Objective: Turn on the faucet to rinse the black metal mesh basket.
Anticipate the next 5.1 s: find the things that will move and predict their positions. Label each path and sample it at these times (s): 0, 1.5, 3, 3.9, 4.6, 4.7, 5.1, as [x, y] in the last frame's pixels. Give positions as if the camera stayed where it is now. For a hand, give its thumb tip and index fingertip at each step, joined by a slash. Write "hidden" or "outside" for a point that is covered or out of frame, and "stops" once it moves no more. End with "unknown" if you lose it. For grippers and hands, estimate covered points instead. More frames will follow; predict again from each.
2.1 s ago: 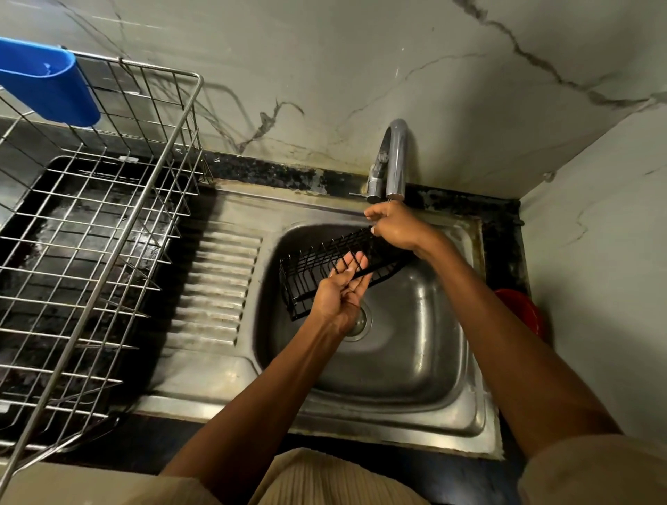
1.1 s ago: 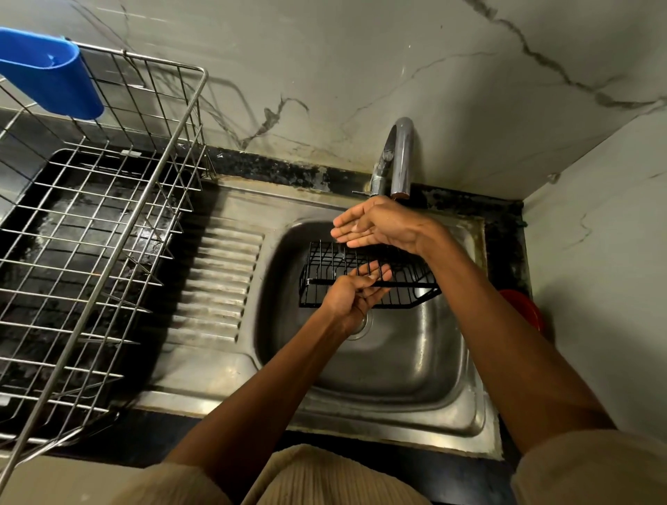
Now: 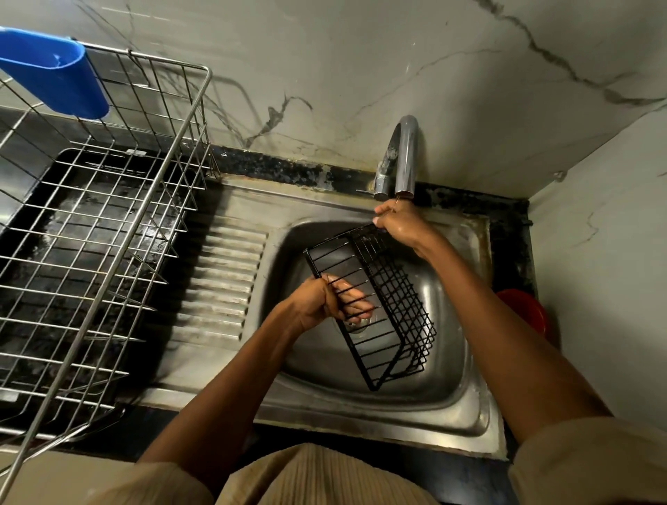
black wire mesh basket: [375, 305] [360, 264] [367, 260] [351, 268] [375, 271] [373, 270] [390, 279]
left hand: [336, 322]/[362, 302] [303, 257]/[320, 249] [304, 224]/[313, 230] [295, 267]/[310, 289] [401, 331]/[408, 339] [406, 336]/[413, 338] [347, 229]/[370, 229]
right hand: [373, 221]/[370, 220] [363, 175]/[375, 211] [354, 244]/[369, 212] [380, 213]/[413, 211] [341, 245]/[362, 206] [343, 254]/[356, 216] [352, 260]/[374, 226]

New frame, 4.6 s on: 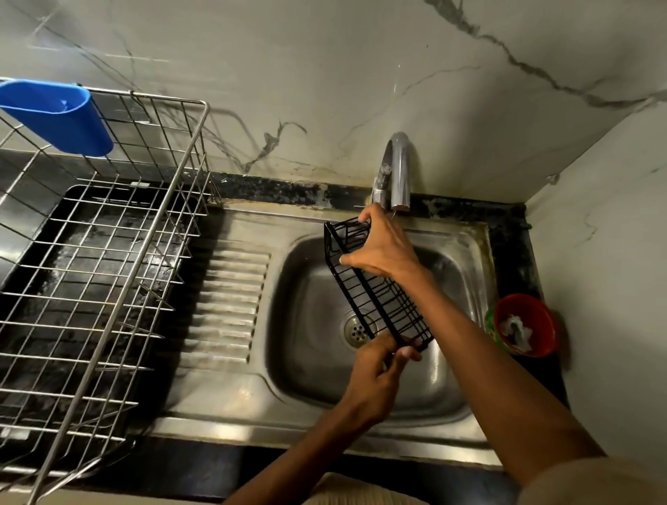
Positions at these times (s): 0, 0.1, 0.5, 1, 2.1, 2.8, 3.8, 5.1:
black wire mesh basket: [377, 284] [376, 284] [393, 292] [387, 293] [359, 272] [348, 264] [397, 275] [357, 274]
left hand: [408, 343]/[416, 351] [414, 348]/[421, 350] [347, 245]/[370, 243] [351, 233]/[376, 234] [311, 249]/[329, 226] [330, 236]/[362, 237] [345, 232]/[380, 231] [296, 266]/[343, 262]
right hand: [343, 261]/[360, 221] [345, 269]/[355, 232] [354, 276]/[374, 240] [360, 277]/[368, 234] [371, 274]/[386, 239] [375, 264]/[377, 222] [338, 239]/[337, 213] [372, 230]/[371, 248]

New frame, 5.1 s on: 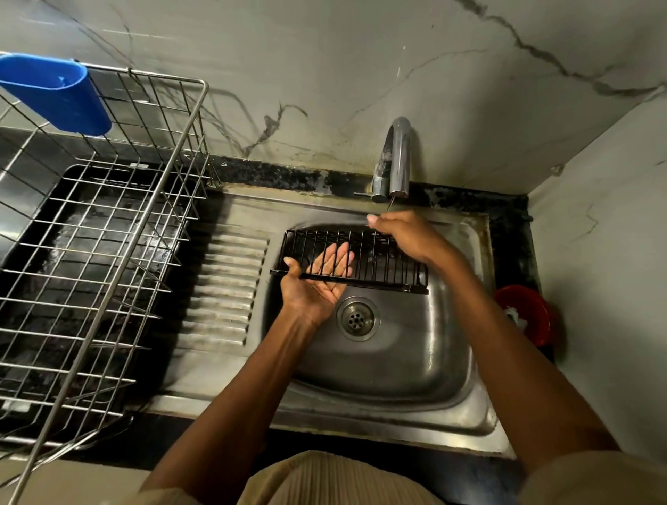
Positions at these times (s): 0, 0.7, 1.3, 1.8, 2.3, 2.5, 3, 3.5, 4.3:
black wire mesh basket: [354, 260] [363, 267] [357, 263] [375, 283] [382, 274] [383, 292] [359, 267] [365, 255] [361, 246]
left hand: [294, 251]/[341, 248] [305, 254]/[324, 253] [306, 265]/[311, 256] [316, 272]/[320, 270] [324, 268]/[332, 266] [334, 272]/[342, 271] [311, 256]/[322, 260] [324, 268]/[342, 264] [332, 237]/[346, 218]
right hand: [370, 216]/[369, 235] [387, 233]/[386, 233] [346, 231]/[382, 198] [321, 233]/[336, 191] [330, 235]/[350, 197] [355, 206]/[376, 183] [335, 278]/[387, 209] [365, 281]/[381, 200] [382, 268]/[375, 222]

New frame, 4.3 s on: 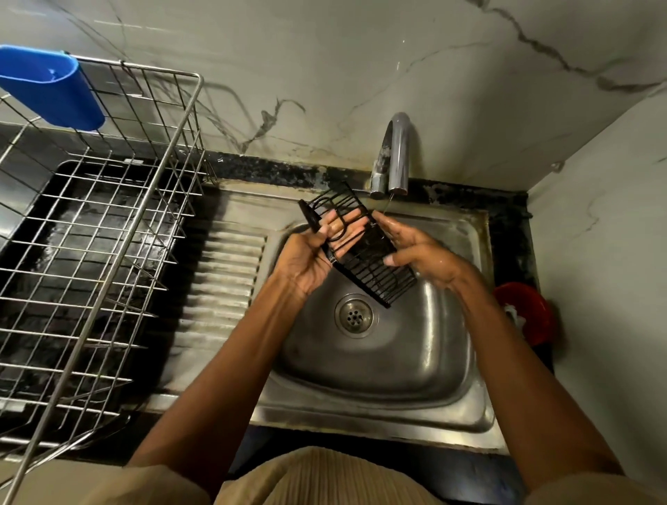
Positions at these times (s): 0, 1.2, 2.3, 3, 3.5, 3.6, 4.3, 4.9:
black wire mesh basket: [360, 244] [357, 259] [333, 261] [349, 275] [350, 269] [350, 267] [368, 264] [359, 280]
left hand: [330, 234]/[345, 215] [295, 282]/[308, 269] [273, 280]/[284, 289] [287, 273]/[297, 287] [284, 289]/[294, 290] [287, 285]/[304, 286] [313, 265]/[333, 273] [340, 222]/[356, 236]
right hand: [381, 266]/[374, 219] [324, 220]/[348, 192] [307, 277]/[318, 229] [380, 206]/[375, 220] [394, 203]/[386, 226] [396, 205]/[397, 216] [377, 188]/[379, 207] [340, 206]/[352, 226]

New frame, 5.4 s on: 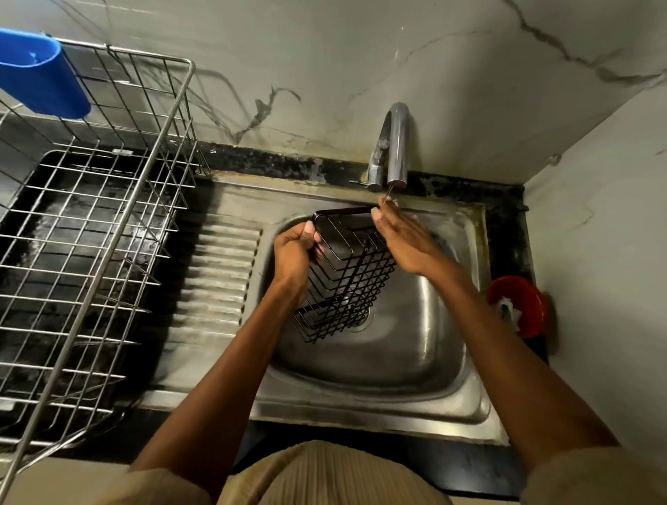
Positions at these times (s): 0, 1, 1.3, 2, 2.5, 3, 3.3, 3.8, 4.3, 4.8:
black wire mesh basket: [346, 273] [374, 279] [361, 255] [345, 247] [334, 253] [359, 250] [365, 249] [357, 261] [353, 264] [347, 269]
left hand: [308, 231]/[319, 241] [360, 221]/[374, 224] [351, 224]/[356, 218] [301, 240]/[310, 234] [277, 257]/[287, 244] [308, 276]/[318, 275] [354, 252]/[343, 224] [365, 244]/[353, 221] [363, 244]/[342, 221] [333, 235]/[313, 226]
right hand: [375, 212]/[383, 196] [380, 201]/[370, 191] [388, 216]/[375, 208] [392, 224]/[387, 215] [388, 218]/[375, 209] [375, 224]/[365, 216] [383, 222]/[368, 215] [379, 229]/[361, 217] [401, 208]/[378, 208] [341, 227]/[338, 203]

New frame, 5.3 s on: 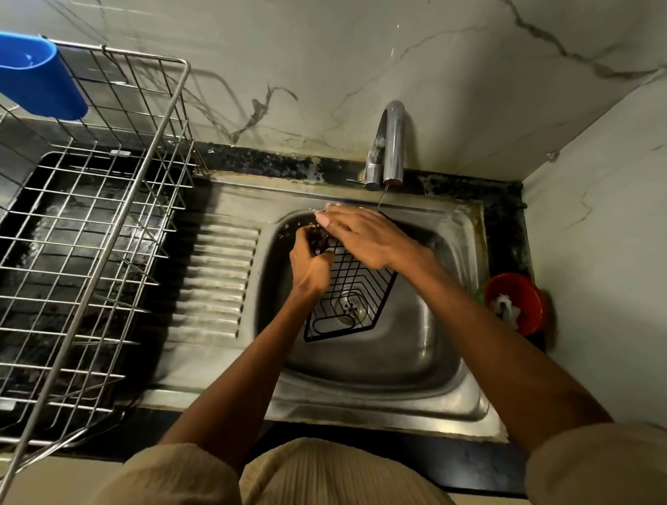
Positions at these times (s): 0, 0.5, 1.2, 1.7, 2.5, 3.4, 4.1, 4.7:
black wire mesh basket: [346, 276] [342, 274] [341, 252] [303, 236] [372, 280] [379, 273] [360, 253] [354, 238]
left hand: [331, 257]/[327, 231] [311, 256]/[309, 237] [296, 254]/[299, 254] [262, 242]/[263, 239] [325, 243]/[336, 254] [325, 218]/[348, 246] [315, 212]/[335, 221] [289, 224]/[310, 243]
right hand: [323, 219]/[322, 208] [338, 193]/[347, 218] [368, 205]/[354, 195] [379, 239]/[376, 243] [373, 211]/[352, 179] [379, 226]/[357, 225] [370, 230]/[353, 232] [366, 229]/[356, 222]

